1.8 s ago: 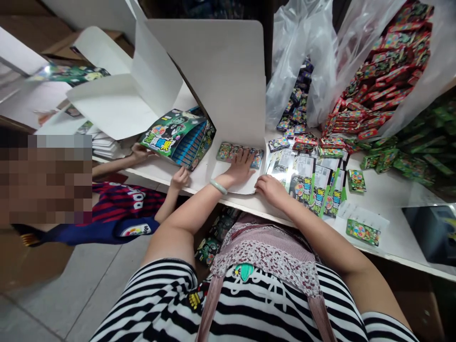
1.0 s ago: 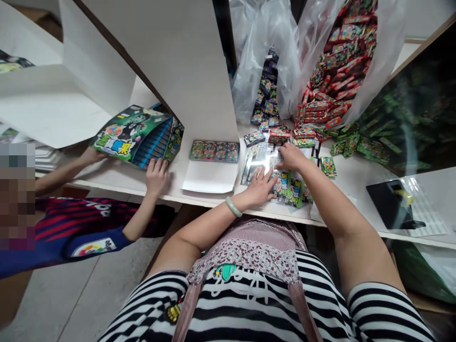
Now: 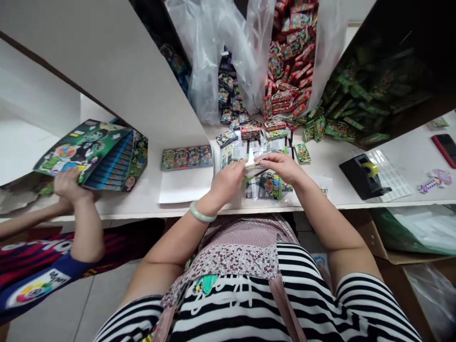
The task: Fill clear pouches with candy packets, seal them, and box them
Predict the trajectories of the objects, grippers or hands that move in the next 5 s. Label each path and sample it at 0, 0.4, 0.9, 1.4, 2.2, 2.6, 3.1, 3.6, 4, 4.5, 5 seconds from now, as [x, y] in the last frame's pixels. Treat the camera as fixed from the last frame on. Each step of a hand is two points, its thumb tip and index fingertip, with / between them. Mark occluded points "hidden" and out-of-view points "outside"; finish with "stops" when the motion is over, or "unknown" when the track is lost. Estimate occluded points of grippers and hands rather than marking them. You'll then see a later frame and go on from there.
clear pouch with printed card: [258, 168] [242, 167] [262, 172] [264, 193] [260, 196] [256, 198] [255, 199] [260, 197] [259, 198] [254, 198] [254, 198]
left hand: [243, 172]/[247, 163] [238, 162]/[236, 159] [249, 179]/[250, 170] [258, 182]/[252, 164] [256, 177]/[253, 176] [255, 174]/[253, 177] [254, 182]/[255, 181] [253, 178]/[254, 175] [254, 178]/[253, 176] [254, 177]/[254, 178] [258, 176]/[252, 174]
right hand: [257, 164]/[254, 165] [247, 179]/[251, 172] [265, 177]/[273, 177] [272, 184]/[274, 166] [271, 182]/[276, 181] [266, 177]/[271, 179] [267, 185]/[268, 186] [307, 175]/[306, 173] [308, 172]/[312, 175] [256, 174]/[262, 174] [258, 172]/[262, 171]

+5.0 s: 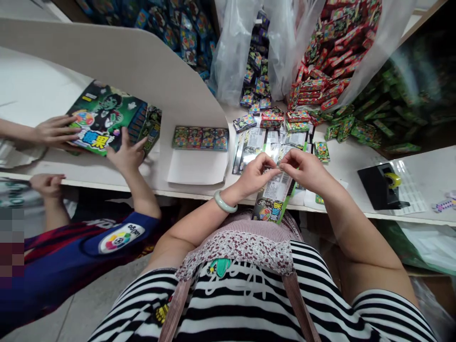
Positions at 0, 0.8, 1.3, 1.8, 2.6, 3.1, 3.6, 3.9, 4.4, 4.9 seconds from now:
clear pouch with printed card: [274, 193] [272, 159] [280, 163] [286, 154] [292, 172] [289, 166] [278, 167] [283, 166] [282, 161] [289, 173]
green candy packet: [322, 152] [321, 151] [325, 158] [336, 150] [320, 175] hidden hidden hidden hidden hidden
red candy packet: [298, 117] [298, 117] [298, 117] [298, 117] [298, 117] [298, 117] [291, 120] [293, 117] [321, 149] [316, 176]
left hand: [279, 171]/[273, 167] [249, 144]/[244, 139] [270, 173]/[267, 147] [277, 172]/[286, 138] [280, 189]/[295, 158] [279, 185]/[286, 151] [270, 187]/[274, 152] [274, 187]/[278, 152] [273, 182]/[277, 146] [278, 191]/[289, 159]
right hand: [280, 166]/[285, 166] [318, 156]/[325, 155] [329, 161]/[332, 158] [327, 163]/[333, 142] [310, 189]/[308, 160] [310, 160]/[305, 149] [292, 123]/[291, 117] [286, 119]/[295, 114] [318, 169]/[317, 140] [316, 188]/[307, 166]

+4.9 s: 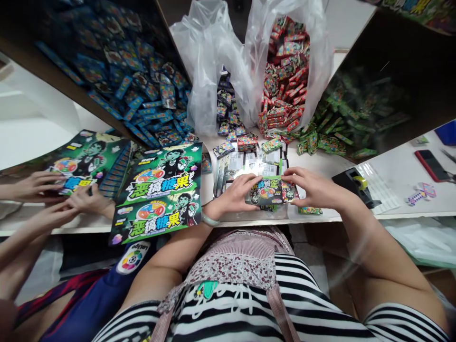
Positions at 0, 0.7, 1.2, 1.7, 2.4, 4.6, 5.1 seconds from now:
clear pouch with printed card: [266, 190] [261, 183] [248, 195] [243, 195] [244, 180] hidden hidden
dark purple candy packet: [223, 149] [223, 149] [222, 149] [221, 147] [263, 166] hidden hidden
left hand: [259, 208]/[264, 177] [260, 204]/[259, 171] [246, 226]/[247, 182] [241, 224]/[240, 184] [248, 202]/[243, 171] unknown
right hand: [291, 201]/[278, 182] [277, 191]/[273, 175] [228, 152]/[226, 150] [224, 143]/[224, 141] [263, 179]/[262, 164] [189, 142]/[187, 139] [181, 141]/[180, 133]

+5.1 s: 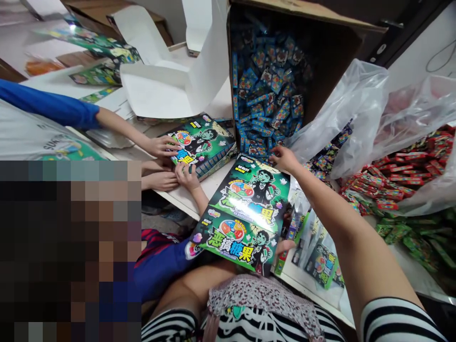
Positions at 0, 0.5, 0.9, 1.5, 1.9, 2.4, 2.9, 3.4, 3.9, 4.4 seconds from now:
clear pouch with printed card: hidden [295, 228] [321, 233] [345, 263] [346, 278] [353, 271] [332, 287] [336, 293] stops
blue candy packet: [274, 159] [345, 230] [326, 244] [423, 303] [389, 311] hidden hidden hidden hidden hidden
right hand: [269, 158]/[271, 151] [346, 236]/[349, 240] [319, 255]/[333, 234] [411, 323]/[429, 295] [379, 322]/[379, 287] [379, 285]/[386, 271] [353, 281]/[355, 264] [359, 274]/[355, 262] [355, 274]/[353, 270] [355, 276]/[351, 276]

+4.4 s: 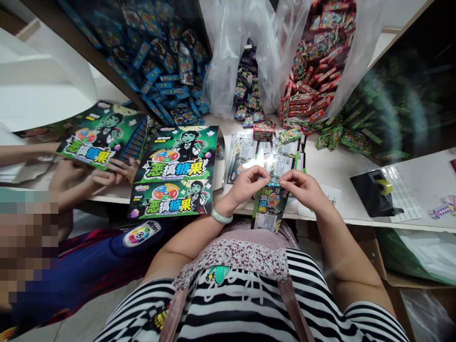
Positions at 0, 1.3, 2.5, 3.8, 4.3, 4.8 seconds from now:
clear pouch with printed card: [270, 204] [268, 201] [270, 201] [207, 181] [201, 148] [201, 148]
white display box with green printed lid: [177, 165] [177, 165] [177, 165] [182, 143] [186, 115] [177, 116]
left hand: [271, 179]/[266, 181] [264, 181]/[263, 178] [274, 181]/[267, 180] [193, 200]/[199, 187] [194, 153]/[201, 138] [214, 158]/[213, 144]
right hand: [279, 182]/[282, 185] [308, 182]/[309, 183] [272, 178]/[278, 178] [198, 117]/[201, 118] [189, 80]/[203, 95] [190, 83]/[206, 97]

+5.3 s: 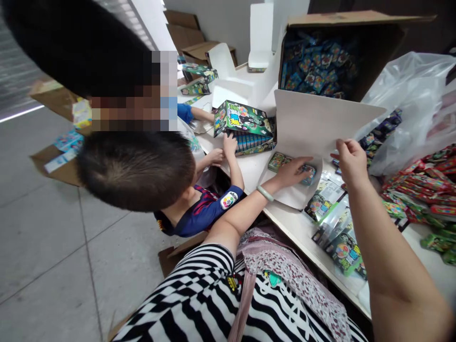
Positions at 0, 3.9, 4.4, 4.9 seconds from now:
clear pouch with printed card: [294, 169] [262, 180] stops
white display box with green printed lid: [305, 147] hidden hidden [257, 144]
right hand: [336, 141]/[339, 148] [305, 125]/[303, 108] [302, 83]/[303, 81] [313, 130]/[305, 123]

